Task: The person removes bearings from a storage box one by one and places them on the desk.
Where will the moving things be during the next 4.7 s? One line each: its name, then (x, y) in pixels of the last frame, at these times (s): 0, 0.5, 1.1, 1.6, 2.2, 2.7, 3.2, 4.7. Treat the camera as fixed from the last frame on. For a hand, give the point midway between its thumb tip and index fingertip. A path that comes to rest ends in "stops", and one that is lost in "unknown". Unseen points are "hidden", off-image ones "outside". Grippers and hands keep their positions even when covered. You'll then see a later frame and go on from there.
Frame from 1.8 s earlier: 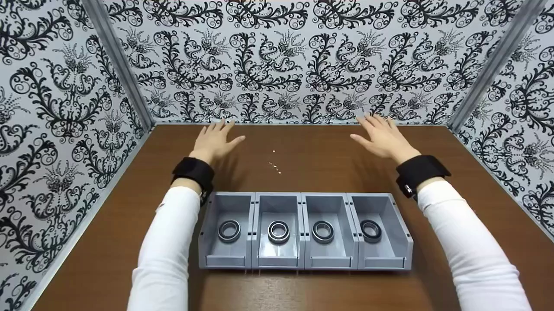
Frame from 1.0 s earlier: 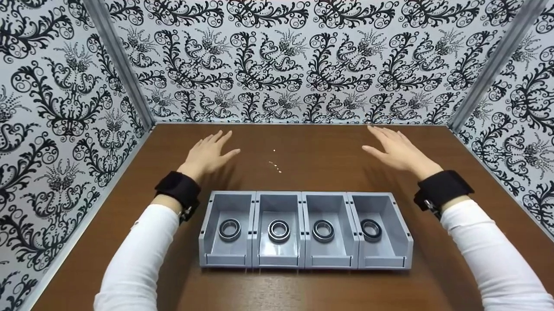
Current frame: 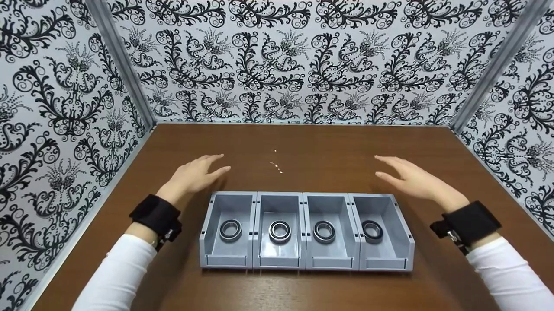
left hand: (227, 162) (224, 173) (225, 185) (220, 205) (217, 212) (215, 215) (214, 221) (212, 220)
right hand: (379, 167) (381, 181) (383, 196) (389, 208) (391, 214) (394, 219) (402, 224) (403, 223)

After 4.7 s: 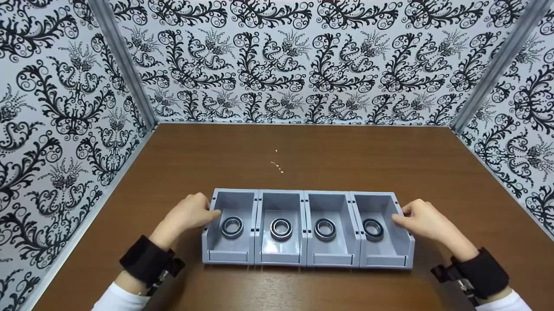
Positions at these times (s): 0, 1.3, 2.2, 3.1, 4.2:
gray four-compartment storage box: (307, 228) (309, 215) (311, 204) (311, 198) (309, 191)
left hand: (213, 219) (220, 205) (225, 196) (226, 190) (227, 183)
right hand: (404, 223) (400, 212) (399, 202) (398, 196) (392, 188)

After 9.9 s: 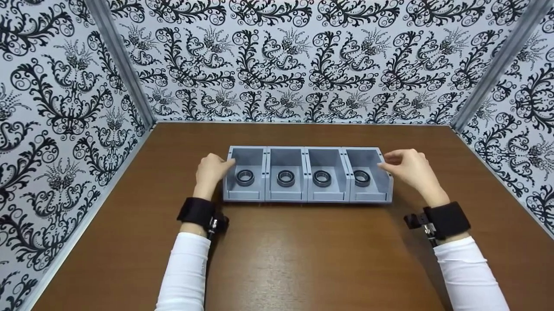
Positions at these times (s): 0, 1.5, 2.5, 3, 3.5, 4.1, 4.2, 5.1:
right hand: (383, 164) (358, 177) unknown

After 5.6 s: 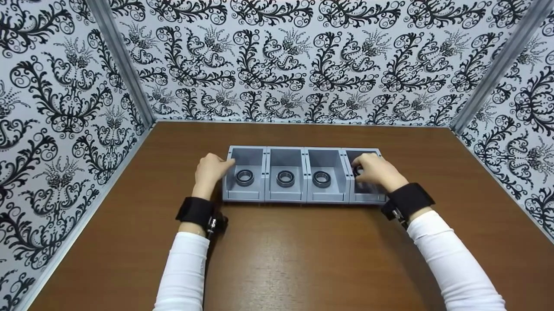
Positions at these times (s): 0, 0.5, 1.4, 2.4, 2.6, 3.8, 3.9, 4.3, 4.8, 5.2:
black and steel ring bearing: (360, 171) (361, 169) (362, 165) (363, 162) (363, 161) (368, 159) (369, 159) (370, 161) (372, 162) (374, 165)
right hand: (358, 177) (357, 176) (357, 171) (357, 167) (358, 167) (363, 165) (364, 164) (365, 165) (367, 167) (368, 169)

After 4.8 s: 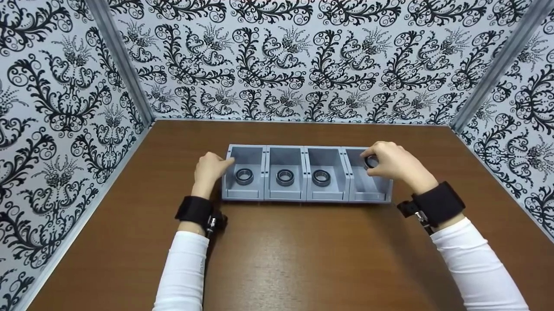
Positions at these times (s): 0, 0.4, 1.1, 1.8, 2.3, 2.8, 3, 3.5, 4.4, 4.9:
black and steel ring bearing: (372, 161) (373, 163) (375, 169) (376, 177) (378, 183) (380, 191) (381, 195) (381, 202) (384, 218) (383, 225)
right hand: (367, 166) (367, 168) (369, 173) (370, 181) (372, 187) (374, 196) (374, 199) (375, 207) (378, 224) (377, 230)

